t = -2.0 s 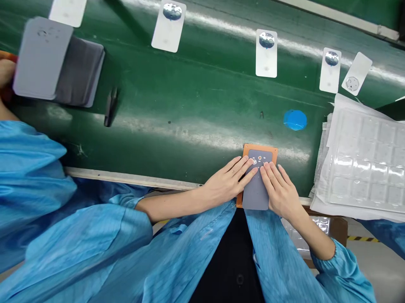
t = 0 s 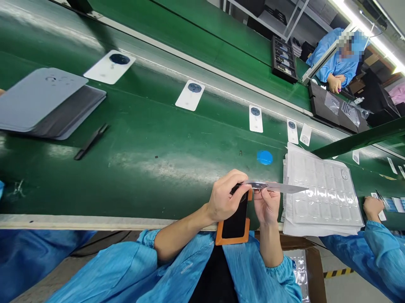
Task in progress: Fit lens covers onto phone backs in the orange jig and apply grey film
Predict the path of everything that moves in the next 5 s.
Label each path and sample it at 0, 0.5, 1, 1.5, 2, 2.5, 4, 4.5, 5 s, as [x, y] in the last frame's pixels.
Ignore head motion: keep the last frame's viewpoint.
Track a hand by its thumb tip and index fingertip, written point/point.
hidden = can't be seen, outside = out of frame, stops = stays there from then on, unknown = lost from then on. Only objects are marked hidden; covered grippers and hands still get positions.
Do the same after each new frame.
white phone back with grey inner side: [273, 187] [275, 188] [283, 174] [272, 151] [295, 129] stops
white phone back with grey inner side: [292, 131] [292, 131] [292, 131] [292, 131] [292, 131] [311, 125] [255, 129] [242, 115] [227, 98]
round silver lens cover: [344, 174] [344, 174] [344, 174] [344, 174] hidden hidden hidden hidden [326, 172]
orange jig with black insert: [235, 215] [235, 215] [235, 215] [235, 215] [234, 213] [234, 201] [238, 208] stops
left hand: [248, 184]/[249, 187] [268, 196]/[273, 196] [257, 181]/[253, 183] [247, 167]/[244, 167] [249, 181]/[249, 173] [250, 181]/[240, 183] [245, 138]/[238, 143] unknown

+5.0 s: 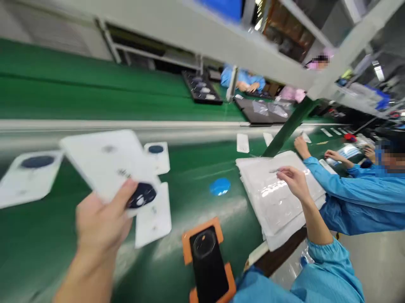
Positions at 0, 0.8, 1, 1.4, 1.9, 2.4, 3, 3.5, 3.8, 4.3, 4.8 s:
white phone back with grey inner side: [113, 168] [127, 157] [132, 161] [171, 177] [197, 196] [196, 195] [198, 191] [162, 217] [211, 267] stops
round silver lens cover: [274, 171] [203, 245] [205, 244] [206, 243] [206, 243] [206, 243] [206, 243] [206, 243] hidden hidden hidden
left hand: [141, 180]/[138, 174] [136, 180]/[146, 175] [132, 181]/[153, 176] [191, 187]/[189, 194] [201, 198]/[209, 186] [200, 199]/[208, 186] [195, 193]/[203, 187] [171, 225]/[179, 207] [200, 270]/[211, 249] [199, 271]/[207, 252] [199, 280]/[207, 255]
right hand: [276, 174]/[277, 173] [206, 235]/[209, 233] [208, 234]/[209, 232] [212, 210]/[211, 209] [210, 192]/[207, 196] [210, 191]/[207, 195] [220, 185]/[219, 186] [231, 189]/[232, 188] [227, 251]/[210, 250] [227, 249]/[210, 251] [230, 257]/[211, 245]

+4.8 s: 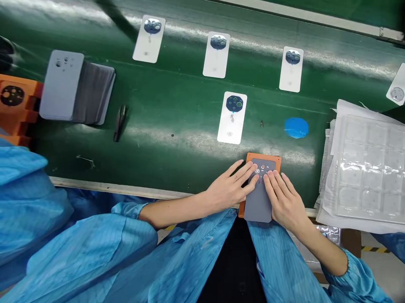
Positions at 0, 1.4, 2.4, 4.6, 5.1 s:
white phone back with grey inner side: [260, 190] [329, 95] [372, 75] stops
round silver lens cover: hidden [305, 99] hidden [380, 81] [380, 81]
empty clear plastic tray: [372, 168] [372, 168] [372, 168] outside [311, 247]
left hand: [246, 189]/[257, 179] [261, 132]/[260, 132] [239, 122]/[240, 118] unknown
right hand: [274, 194]/[264, 175] [319, 99]/[327, 92] unknown

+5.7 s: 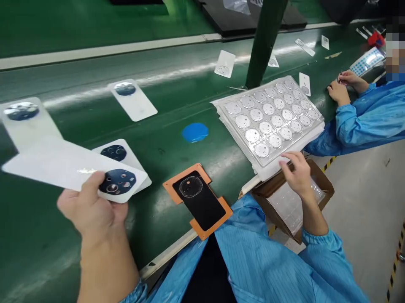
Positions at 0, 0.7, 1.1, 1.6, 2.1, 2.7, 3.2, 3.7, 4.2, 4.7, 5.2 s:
white phone back with grey inner side: [76, 170] [36, 180] [24, 183] [42, 184] [74, 180] [62, 184] [27, 209] [31, 197] stops
white phone back with grey inner side: [134, 99] [134, 99] [134, 99] [134, 99] [134, 99] [191, 87] [196, 110] [202, 138] [163, 145] [178, 143] [187, 154]
round silver lens cover: [261, 151] [198, 171] [191, 187] stops
left hand: [108, 170]/[96, 169] [71, 174]/[75, 170] [63, 176]/[74, 168] [85, 174]/[95, 168] [100, 179]/[74, 173] [59, 182]/[72, 167] [39, 162]/[41, 149] [55, 145]/[84, 131] [109, 159]/[128, 154] [123, 162]/[140, 153] [128, 168]/[136, 151]
right hand: [286, 164]/[284, 156] [201, 173]/[201, 167] [183, 183]/[200, 180] [187, 187]/[200, 183] [161, 142]/[178, 141] [163, 101]/[176, 89] unknown

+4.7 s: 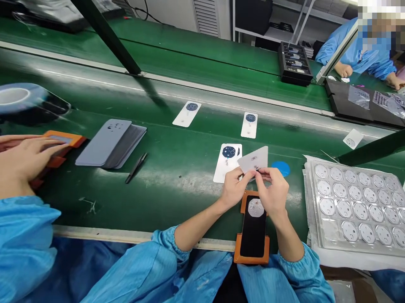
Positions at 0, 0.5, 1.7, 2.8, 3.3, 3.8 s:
white phone back with grey inner side: [253, 161] [252, 171] [233, 154] [258, 229] [256, 226] [256, 225]
left hand: [254, 170]/[256, 168] [253, 175]/[258, 166] [236, 158]/[241, 160] [246, 218]/[251, 213] [245, 222]/[251, 216] [242, 226]/[252, 218]
right hand: [259, 174]/[258, 174] [262, 170]/[259, 170] [289, 170]/[289, 173] [269, 226]/[261, 218] [268, 224]/[256, 208] [270, 234]/[259, 212]

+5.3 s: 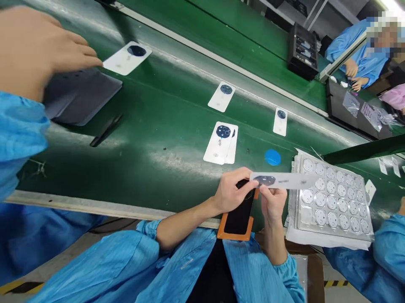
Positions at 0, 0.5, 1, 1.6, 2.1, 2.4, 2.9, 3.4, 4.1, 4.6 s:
white phone back with grey inner side: [283, 180] [314, 126] stops
white phone back with grey inner side: [280, 121] [280, 121] [292, 123] [283, 194] [240, 137] [220, 125] [208, 119] [212, 124] [232, 145] [241, 149]
round silver lens cover: [265, 180] hidden hidden hidden hidden hidden [298, 120] stops
round silver lens cover: hidden hidden hidden [323, 193] [310, 184] [305, 178] [249, 169] [249, 169] [245, 166] [245, 166]
orange jig with black insert: [239, 210] [238, 211] [240, 204] [243, 187] stops
left hand: [258, 180]/[257, 182] [239, 201]/[248, 184] [238, 243]/[256, 233] [265, 191]/[262, 190] [241, 146]/[237, 142] [228, 133]/[225, 131] [218, 129]/[220, 127] [228, 139]/[227, 136] [236, 154]/[245, 151] [240, 161]/[247, 151]
right hand: [262, 186]/[261, 178] [287, 129]/[290, 130] [288, 120]/[290, 125] [293, 196]/[287, 193] [305, 184]/[310, 178] [305, 181]/[307, 177] [251, 164]/[257, 171] [250, 164]/[257, 167] [248, 153]/[245, 155] [251, 155]/[248, 157]

